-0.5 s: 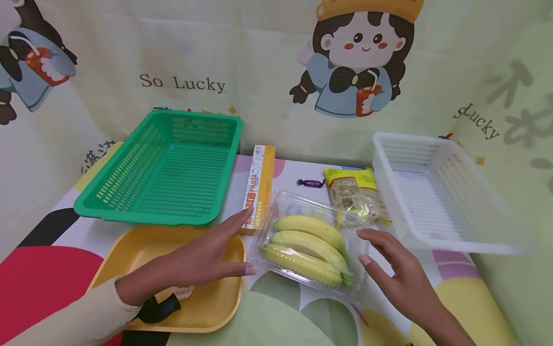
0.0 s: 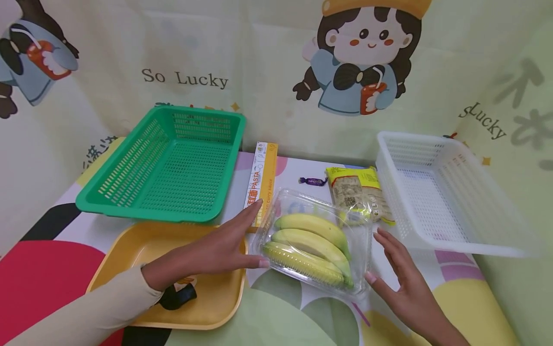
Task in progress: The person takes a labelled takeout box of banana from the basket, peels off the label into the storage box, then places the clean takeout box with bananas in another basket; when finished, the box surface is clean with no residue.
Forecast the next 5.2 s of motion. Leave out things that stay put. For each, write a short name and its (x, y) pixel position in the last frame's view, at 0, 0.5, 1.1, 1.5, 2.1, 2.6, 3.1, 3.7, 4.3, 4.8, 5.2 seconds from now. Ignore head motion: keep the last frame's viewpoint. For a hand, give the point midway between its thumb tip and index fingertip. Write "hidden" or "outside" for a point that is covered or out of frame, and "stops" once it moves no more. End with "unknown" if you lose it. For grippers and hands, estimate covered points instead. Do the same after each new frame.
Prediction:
clear plastic box of bananas: (314, 241) (314, 241) (317, 240) (319, 235) (318, 229) (310, 223) (302, 212) (291, 197) (278, 191) (266, 179) (243, 171)
left hand: (264, 232) (273, 232) (279, 230) (279, 223) (275, 218) (268, 213) (259, 202) (244, 188) (228, 179) (218, 169) (193, 162)
right hand: (374, 258) (372, 269) (364, 264) (369, 257) (365, 247) (360, 241) (355, 232) (346, 216) (327, 204) (321, 195) (300, 188)

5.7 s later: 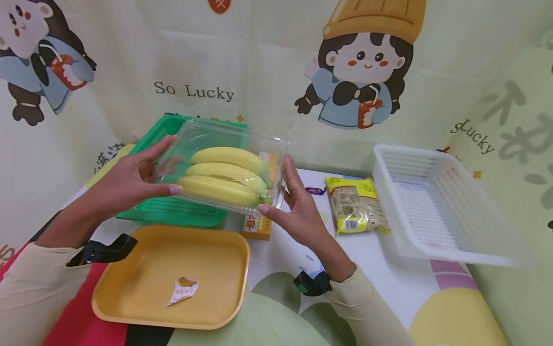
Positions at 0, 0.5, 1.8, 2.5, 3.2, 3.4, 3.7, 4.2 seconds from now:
clear plastic box of bananas: (222, 168) (202, 163) (176, 161) (175, 167) (176, 167) (175, 169) (175, 172) (180, 181)
left hand: (173, 161) (154, 160) (125, 163) (131, 168) stops
right hand: (273, 180) (252, 171) (217, 163) (214, 169) (214, 168) (214, 171) (214, 174) unknown

